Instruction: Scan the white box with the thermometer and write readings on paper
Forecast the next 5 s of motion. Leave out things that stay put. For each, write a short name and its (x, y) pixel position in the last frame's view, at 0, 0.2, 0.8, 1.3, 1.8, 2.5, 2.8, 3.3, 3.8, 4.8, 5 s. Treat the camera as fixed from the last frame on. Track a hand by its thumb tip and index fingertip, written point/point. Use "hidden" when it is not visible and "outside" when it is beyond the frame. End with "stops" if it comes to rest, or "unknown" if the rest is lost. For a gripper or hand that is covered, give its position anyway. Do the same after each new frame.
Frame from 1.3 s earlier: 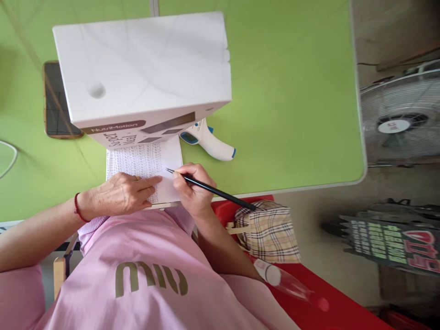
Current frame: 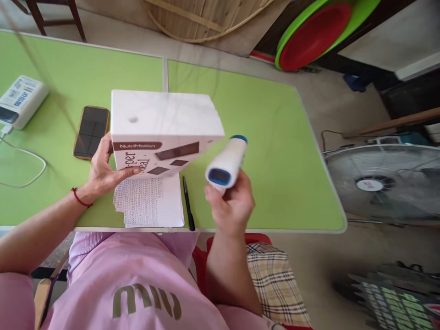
white NutriMotion box: (162, 133) (158, 151) (156, 157) (157, 156) (158, 156) (157, 144) (159, 140) (163, 135) (166, 129) stops
white and blue infrared thermometer: (227, 167) (197, 220) (167, 214) (166, 214) (166, 215) (168, 211) (191, 186) (197, 172) (202, 175) stops
black pen: (188, 204) (188, 204) (188, 204) (188, 204) (188, 204) (188, 204) (188, 204) (188, 204) (187, 193) (201, 210) (196, 213)
left hand: (141, 173)/(127, 138) (138, 177)/(126, 149) (142, 176)/(125, 155) (142, 177)/(125, 154) (142, 179)/(126, 154) (139, 183)/(127, 145) unknown
right hand: (202, 186)/(214, 171) (183, 242)/(173, 223) (153, 232)/(156, 225) (154, 231)/(156, 231) (153, 232)/(156, 233) (150, 234)/(156, 225) (178, 205)/(184, 189) (192, 177)/(202, 171) (183, 198)/(183, 192) (172, 203)/(175, 203) (170, 203)/(172, 206)

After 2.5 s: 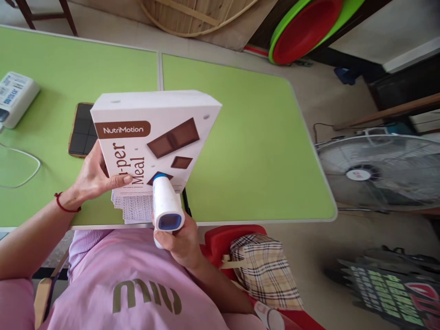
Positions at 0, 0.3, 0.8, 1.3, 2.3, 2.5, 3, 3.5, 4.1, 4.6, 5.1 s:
white NutriMotion box: (154, 139) (156, 136) (159, 130) (163, 124) stops
white and blue infrared thermometer: (166, 206) (189, 181) (195, 167) (200, 170) stops
black pen: (186, 203) (186, 203) (186, 203) (185, 188) (202, 206) (198, 209) (193, 211) (193, 212) (194, 212) stops
right hand: (149, 230)/(155, 221) (176, 200)/(182, 184) (190, 173)/(199, 167) (181, 193)/(181, 188) (171, 199)/(173, 198) (168, 199)/(170, 202) stops

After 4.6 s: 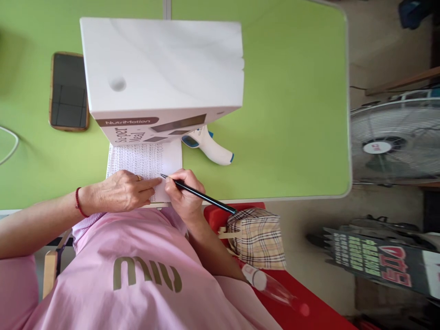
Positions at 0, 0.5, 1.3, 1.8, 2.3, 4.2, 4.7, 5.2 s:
white NutriMotion box: (162, 81) (162, 81) (162, 81) (162, 81) (162, 81) (161, 101) (150, 112) (156, 114)
white and blue infrared thermometer: (207, 146) (207, 146) (207, 146) (207, 146) (207, 146) (196, 143) (213, 176) (170, 183)
black pen: (199, 193) (198, 195) (202, 193) (202, 193) (201, 193) (192, 187) stops
left hand: (150, 191)/(144, 195) (148, 191)/(143, 195) (151, 192)/(144, 194) (148, 190)/(144, 194) (150, 191)/(144, 195) (132, 148)/(116, 111) (130, 141)/(123, 124) (132, 145)/(125, 123)
right hand: (168, 177)/(169, 183) (169, 177)/(169, 184) (172, 177)/(173, 183) (172, 178)/(172, 183) (171, 177)/(172, 183) (194, 152)/(201, 134) (197, 195)/(188, 183) (157, 202)/(156, 192)

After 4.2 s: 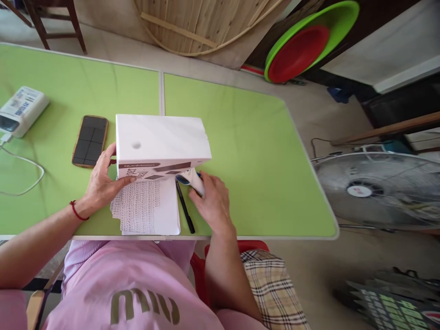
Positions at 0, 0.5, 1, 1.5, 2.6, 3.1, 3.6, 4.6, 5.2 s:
white NutriMotion box: (162, 148) (153, 156) (158, 156) (159, 157) (160, 157) (159, 140) (157, 139) (161, 132) (161, 132)
white and blue infrared thermometer: (192, 180) (203, 207) (168, 211) (167, 212) (168, 212) (173, 208) (200, 177) (198, 183) (198, 183)
black pen: (185, 206) (185, 206) (185, 206) (185, 206) (185, 206) (185, 206) (185, 206) (191, 209) (188, 224)
left hand: (138, 180)/(128, 151) (137, 175)/(132, 161) (139, 178)/(134, 160) (139, 178)/(133, 162) (138, 183)/(131, 161) (136, 182)/(128, 156) (136, 177)/(119, 147) (151, 225)/(150, 215) (151, 221)/(156, 211)
right hand: (191, 187)/(196, 172) (191, 224)/(184, 213) (156, 229)/(156, 221) (157, 230)/(154, 226) (158, 230)/(156, 225) (166, 229)/(164, 221) (193, 187)/(206, 183) (195, 213)/(185, 202) (179, 219)/(170, 207)

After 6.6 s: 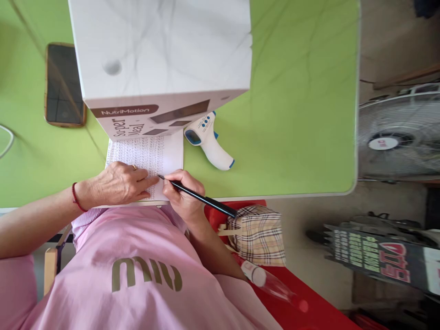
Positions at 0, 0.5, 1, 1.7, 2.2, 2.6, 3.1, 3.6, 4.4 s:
white NutriMotion box: (161, 66) (161, 66) (161, 66) (161, 66) (161, 66) (161, 66) (161, 66) (161, 66) (154, 89)
black pen: (197, 195) (198, 196) (200, 195) (204, 197) (203, 196) (203, 195) (202, 195) (210, 191) (166, 182)
left hand: (152, 188)/(152, 180) (150, 188)/(154, 179) (151, 187)/(155, 178) (150, 188)/(154, 178) (150, 189)/(155, 178) (151, 189)/(156, 178) (149, 188)/(154, 178) (153, 188)/(149, 183) (129, 146)/(86, 85)
right hand: (166, 179)/(164, 184) (167, 180)/(165, 184) (168, 179)/(167, 182) (171, 179)/(169, 182) (171, 179)/(170, 183) (171, 179)/(169, 182) (170, 178)/(168, 181) (187, 165)/(180, 160) (177, 158)/(163, 147)

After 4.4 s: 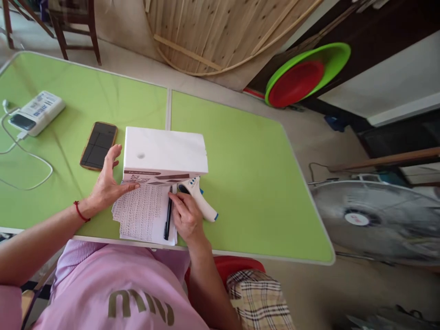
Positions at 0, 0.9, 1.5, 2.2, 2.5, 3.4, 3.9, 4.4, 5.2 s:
white NutriMotion box: (165, 156) (157, 167) (154, 166) (156, 165) (159, 165) hidden hidden (163, 168) (152, 173)
white and blue infrared thermometer: (198, 198) (194, 188) (180, 221) (163, 218) (160, 220) (155, 225) (156, 227) stops
left hand: (142, 188)/(122, 145) (140, 186)/(126, 155) (139, 181)/(128, 162) (140, 186)/(133, 163) (138, 191)/(133, 162) unknown
right hand: (177, 205)/(166, 194) (191, 198)/(196, 189) (175, 233)/(161, 226) (155, 229)/(148, 229) (149, 232)/(147, 228) (139, 241)/(144, 226) (139, 242)/(144, 227) (138, 243)/(145, 228) (140, 249)/(149, 219)

